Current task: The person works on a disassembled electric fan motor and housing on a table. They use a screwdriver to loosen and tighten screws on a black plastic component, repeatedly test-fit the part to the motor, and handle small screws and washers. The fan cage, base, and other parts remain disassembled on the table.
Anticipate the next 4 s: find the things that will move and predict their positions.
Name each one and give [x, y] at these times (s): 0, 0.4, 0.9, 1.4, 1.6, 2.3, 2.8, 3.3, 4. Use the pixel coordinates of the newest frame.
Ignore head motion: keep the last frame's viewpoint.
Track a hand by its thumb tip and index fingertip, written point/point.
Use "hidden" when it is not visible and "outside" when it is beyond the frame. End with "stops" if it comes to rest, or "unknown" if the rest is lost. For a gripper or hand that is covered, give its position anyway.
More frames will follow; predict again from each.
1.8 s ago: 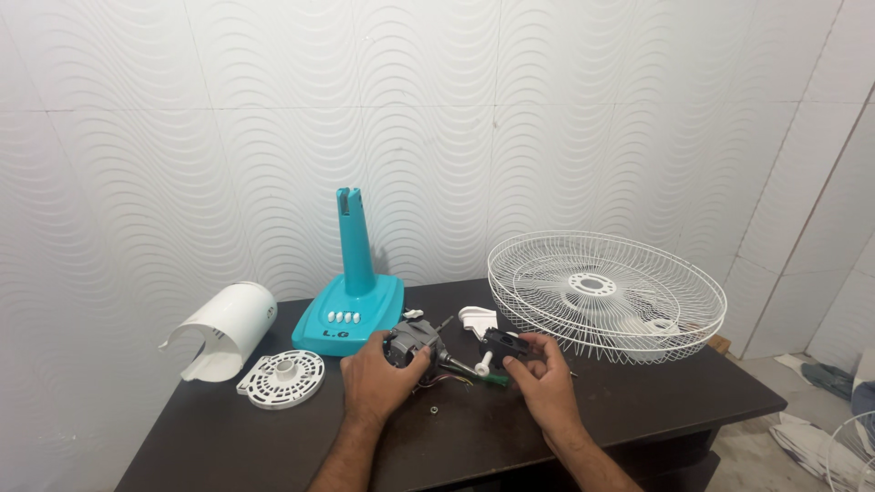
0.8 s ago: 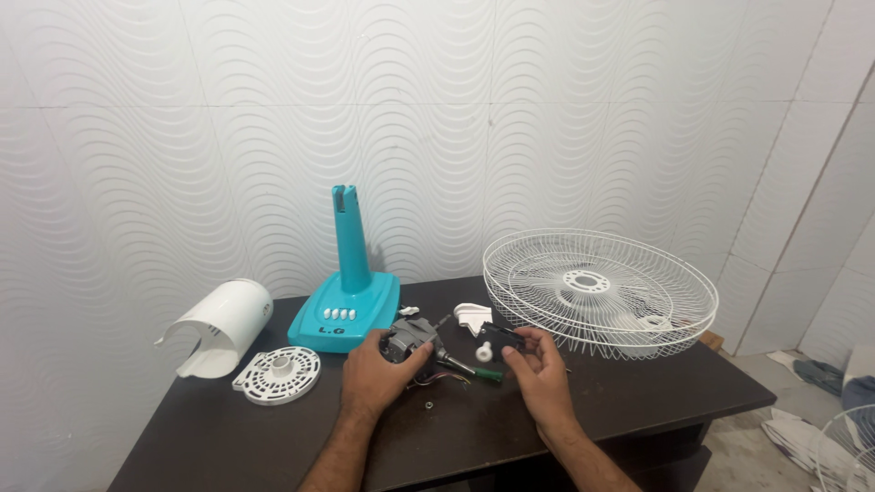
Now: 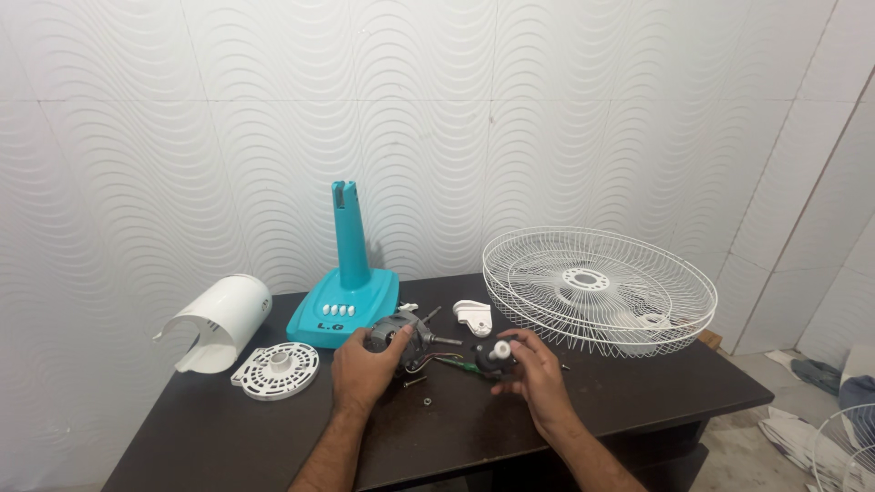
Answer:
black gearbox with white knob: [494, 357] [498, 366] [487, 341] [479, 350] [481, 354] [480, 347] [479, 346] [456, 351] [455, 341]
right hand: [512, 345]/[500, 340] [513, 347]/[485, 338] [501, 330]/[490, 318] [491, 347]/[489, 325] [492, 344]/[485, 331] [484, 356]/[486, 317] [477, 368]/[479, 320] [451, 372]/[452, 327] [459, 351]/[470, 309]

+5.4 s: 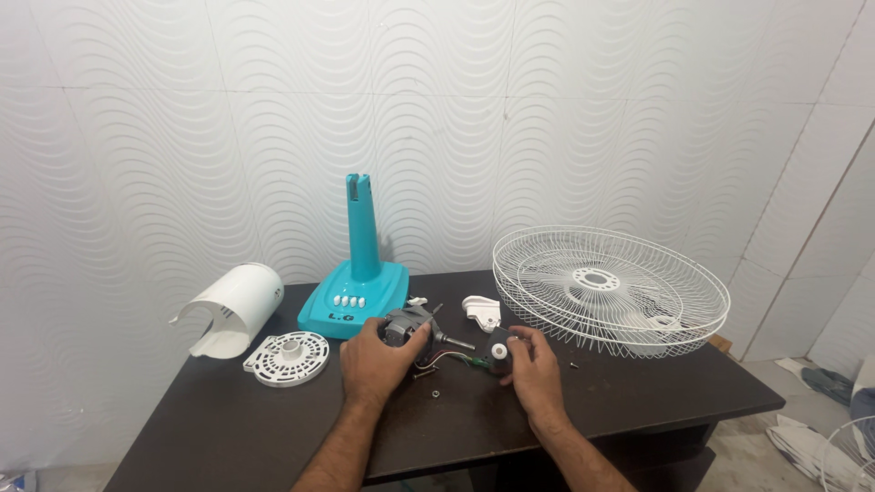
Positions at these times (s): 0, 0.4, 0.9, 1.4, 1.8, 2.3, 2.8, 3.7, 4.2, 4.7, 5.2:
grey metal fan motor: [410, 332] [413, 332] [424, 345] stops
black gearbox with white knob: [500, 353] [499, 347] [518, 328] [515, 329] [508, 329] [486, 350] [489, 344] [485, 346] [480, 352] [465, 345] [472, 341]
green-handled screwdriver: [474, 361] [478, 358] [484, 338] stops
left hand: [428, 330]/[384, 325] [434, 335]/[390, 334] [403, 324]/[390, 348] [409, 335]/[408, 357] [382, 341]/[380, 331] [401, 341]/[386, 329] [460, 355]/[418, 310] [449, 363]/[415, 318] stops
right hand: [511, 339]/[509, 330] [510, 332]/[504, 330] [532, 320]/[529, 311] [524, 319]/[516, 311] [520, 320]/[511, 313] [497, 338]/[484, 333] [506, 337]/[497, 320] [497, 340]/[487, 321] [473, 349]/[468, 333] [474, 354]/[475, 321] [477, 346]/[482, 320]

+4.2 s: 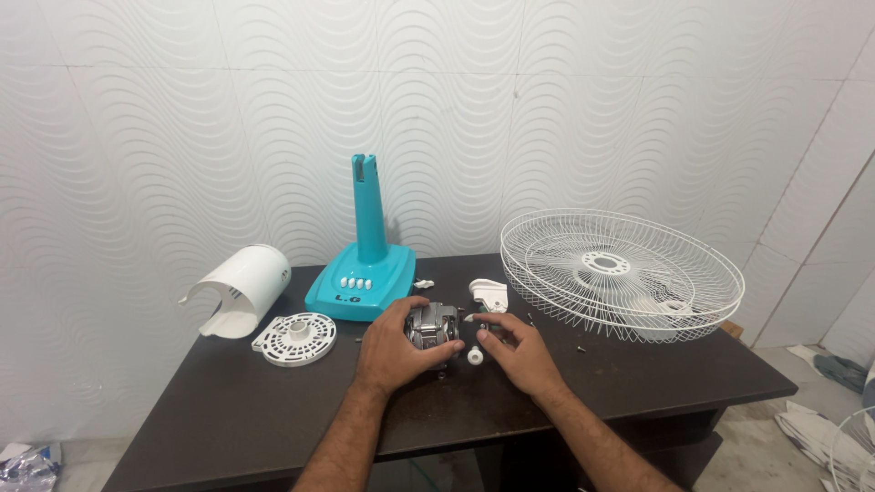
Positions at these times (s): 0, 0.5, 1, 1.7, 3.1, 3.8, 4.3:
black gearbox with white knob: [485, 338] [471, 330] [477, 326] [514, 306] [508, 325] [487, 319] [495, 316]
right hand: [479, 334]/[473, 318] [479, 339]/[481, 306] [483, 331]/[488, 305] [534, 301]/[502, 292] [520, 329]/[513, 304] [488, 335]/[509, 293] [498, 334]/[504, 294]

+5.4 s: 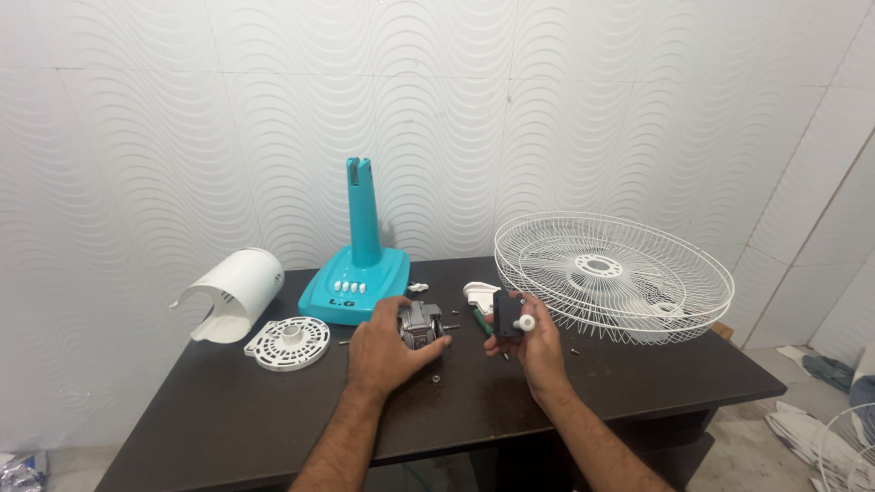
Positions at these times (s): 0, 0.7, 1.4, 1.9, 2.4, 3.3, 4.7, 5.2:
black gearbox with white knob: [509, 316] [495, 318] [485, 318] [484, 327] [474, 329] [497, 308] [509, 319] [512, 320]
left hand: [444, 343]/[404, 303] [465, 343]/[445, 297] [482, 362]/[462, 327] [478, 353]/[466, 312] [471, 353]/[462, 315] [414, 324]/[397, 285] [443, 328]/[414, 304] [426, 314]/[411, 301]
right hand: [528, 303]/[509, 295] [510, 310]/[503, 299] [493, 331]/[503, 300] [497, 342]/[495, 301] [494, 327]/[490, 319] [510, 320]/[514, 317] [504, 317]/[511, 298] [537, 304]/[492, 312]

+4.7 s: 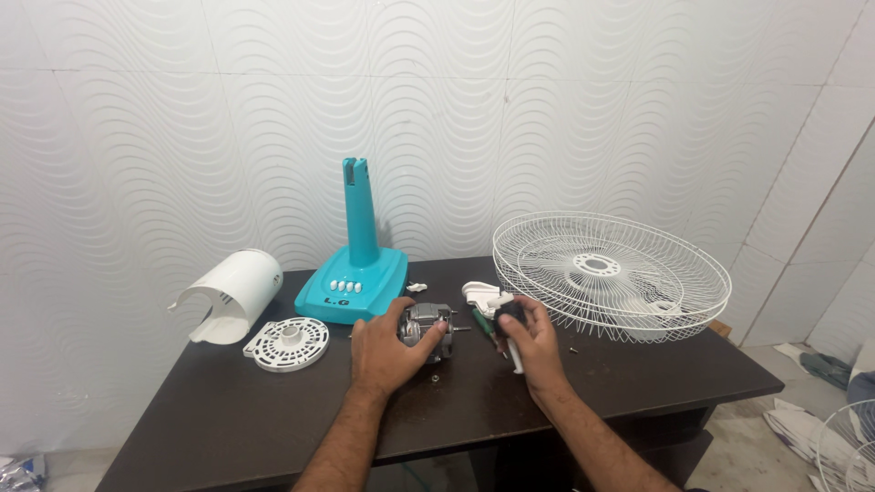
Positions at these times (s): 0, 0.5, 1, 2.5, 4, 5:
black gearbox with white knob: [509, 318] [511, 319] [484, 326] [478, 332] [499, 307] [506, 336]
left hand: [442, 329]/[413, 305] [425, 315]/[411, 302] [421, 310]/[408, 302] [415, 309]/[405, 304] [378, 299]/[371, 289] [500, 350]/[487, 325]
right hand: [503, 317]/[510, 298] [536, 303]/[491, 312] [506, 313]/[490, 308] [495, 325]/[489, 315] [502, 316]/[515, 294] [514, 348]/[506, 309]

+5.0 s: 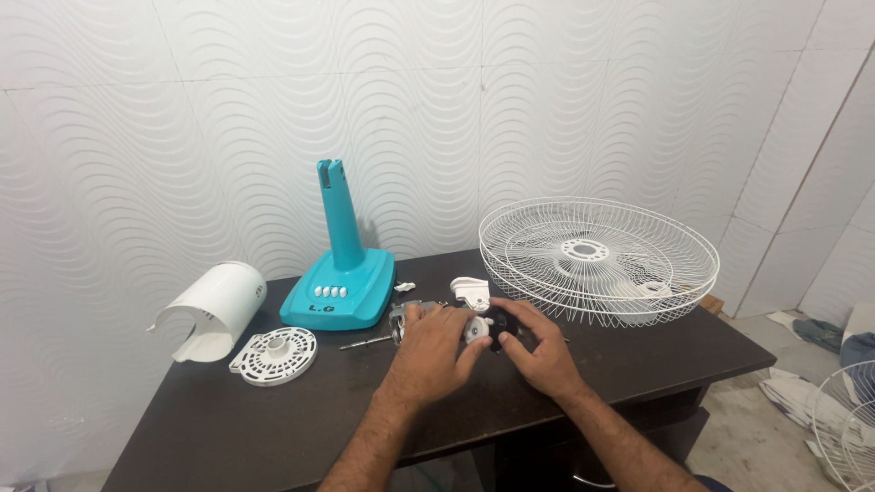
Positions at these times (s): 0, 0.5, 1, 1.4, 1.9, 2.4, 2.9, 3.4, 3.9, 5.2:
black gearbox with white knob: [492, 327] [489, 316] [484, 316] [474, 327] [478, 330] [474, 324] [482, 321] [479, 319] [480, 309] [426, 289]
left hand: [486, 342]/[473, 317] [471, 321]/[465, 307] [489, 320]/[472, 304] [457, 309]/[467, 321] [459, 314]/[479, 314] [459, 314]/[470, 307] [472, 322]/[469, 305] [471, 323]/[464, 307] [471, 323]/[462, 301] [428, 311]/[407, 287]
right hand: [501, 339]/[492, 300] [525, 312]/[516, 314] [522, 317]/[517, 316] [509, 329]/[509, 315] [482, 356]/[494, 314] [483, 349]/[493, 310] [494, 343]/[508, 286] [493, 344]/[501, 289] [516, 309]/[503, 307] [537, 298]/[531, 292]

